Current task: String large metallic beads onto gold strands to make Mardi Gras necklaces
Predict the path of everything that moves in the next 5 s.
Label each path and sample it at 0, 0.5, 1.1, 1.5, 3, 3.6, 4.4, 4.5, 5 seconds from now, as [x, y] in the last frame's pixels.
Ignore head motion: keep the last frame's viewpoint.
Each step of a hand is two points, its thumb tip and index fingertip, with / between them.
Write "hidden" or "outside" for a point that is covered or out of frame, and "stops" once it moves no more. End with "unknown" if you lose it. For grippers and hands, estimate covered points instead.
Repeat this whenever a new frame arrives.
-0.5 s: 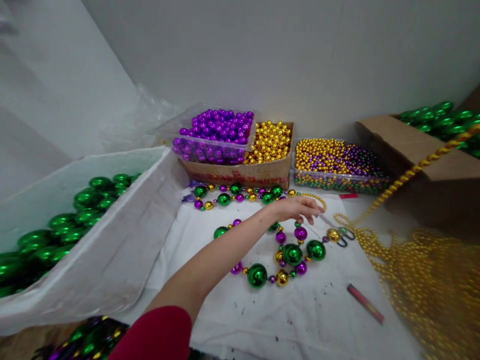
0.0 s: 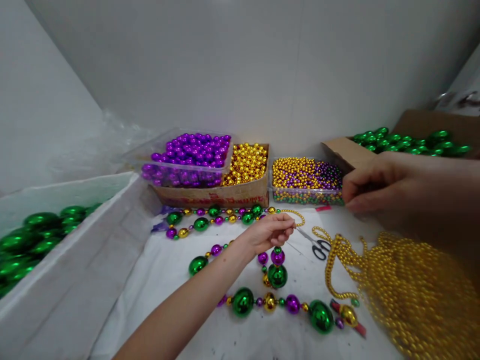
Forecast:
green, purple and gold bead necklace: [270, 280] [276, 278] [268, 290] [265, 286] [266, 283] [262, 286] stops
black-handled scissors: [315, 244] [315, 244] [317, 244] [315, 241] [325, 257] [327, 262] stops
left hand: [297, 226]/[291, 227] [301, 211]/[296, 220] [307, 262]/[303, 264] [303, 270]/[300, 273] [301, 259]/[296, 265] [298, 257]/[299, 263] [303, 265]/[301, 272] stops
right hand: [343, 205]/[356, 211] [311, 193]/[314, 203] [318, 238]/[322, 244] [312, 245]/[314, 239] [326, 265]/[327, 264] [301, 263]/[300, 257] [310, 278]/[312, 285] [308, 277]/[309, 284] [306, 281]/[307, 279]

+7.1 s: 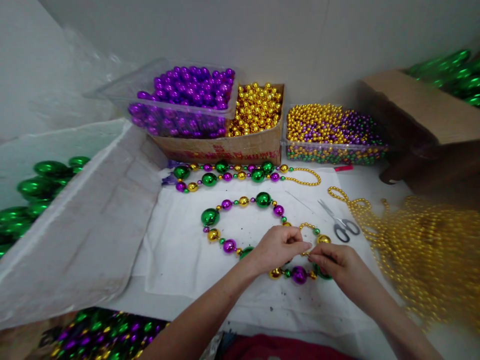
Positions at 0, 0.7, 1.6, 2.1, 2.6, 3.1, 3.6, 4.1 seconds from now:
left hand: [309, 247]/[298, 253] [301, 233]/[298, 241] [318, 257]/[319, 258] [308, 237]/[303, 249] [310, 251]/[312, 246] [312, 245]/[309, 254] [308, 233]/[302, 236] [308, 233]/[303, 234]
right hand: [310, 256]/[315, 271] [307, 253]/[312, 264] [319, 248]/[323, 255] [315, 255]/[306, 253] [318, 250]/[324, 263] [310, 248]/[315, 259] [321, 255]/[318, 260] [319, 264]/[312, 268]

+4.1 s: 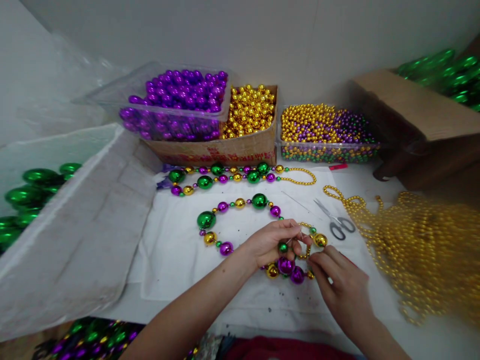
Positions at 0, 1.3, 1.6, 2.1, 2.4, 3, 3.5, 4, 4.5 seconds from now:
green, purple and gold bead necklace: [263, 242] [262, 241] [267, 245] [266, 255] [268, 247] [274, 240] [245, 223] [263, 236] [261, 239]
left hand: [304, 233]/[298, 234] [288, 251]/[291, 261] [274, 269]/[276, 283] [272, 265]/[265, 278] [270, 276]/[264, 290] [242, 212]/[240, 237] [214, 109]/[211, 119] [283, 198]/[283, 197] [276, 249]/[274, 252]
right hand: [315, 263]/[308, 267] [322, 252]/[320, 252] [342, 268]/[343, 270] [333, 271]/[345, 282] [320, 284]/[326, 301] [278, 253]/[281, 263] [272, 135]/[272, 155] [289, 203]/[293, 209] [290, 251]/[287, 258]

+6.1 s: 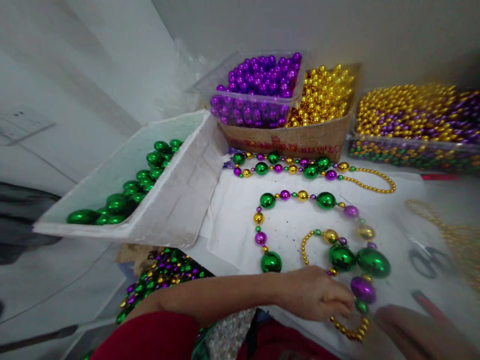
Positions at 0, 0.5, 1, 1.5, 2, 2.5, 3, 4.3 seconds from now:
green, purple and gold bead necklace: [323, 250] [340, 211] [314, 243] [321, 241] [323, 240] [326, 241] [315, 235] hidden
left hand: [352, 314]/[348, 320] [443, 107]/[411, 143] [349, 283]/[352, 290] [365, 299]/[373, 308] [365, 295]/[362, 310] [356, 247]/[352, 263] [341, 245]/[339, 253] unknown

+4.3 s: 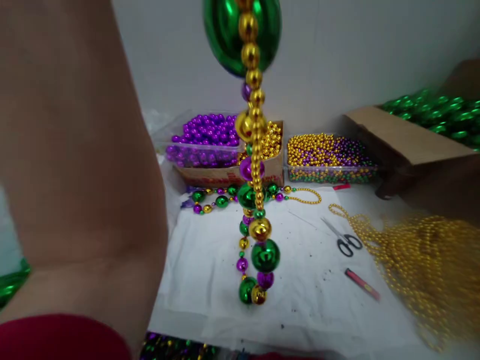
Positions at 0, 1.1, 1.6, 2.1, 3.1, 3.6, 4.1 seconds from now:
green, purple and gold bead necklace: hidden [208, 234] [275, 248] [274, 269] [281, 291] [302, 291] [296, 278]

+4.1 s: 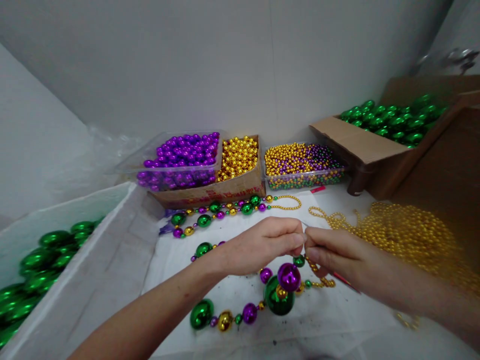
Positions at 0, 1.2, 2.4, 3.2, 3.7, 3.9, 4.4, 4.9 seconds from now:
green, purple and gold bead necklace: [263, 288] [262, 278] [227, 289] [187, 185] [144, 163] [162, 172] [200, 245] [254, 263]
left hand: [312, 241]/[298, 256] [312, 211]/[296, 226] [297, 352]/[272, 350] outside unknown
right hand: [303, 253]/[312, 270] [309, 203]/[323, 219] [311, 288]/[322, 300] outside unknown

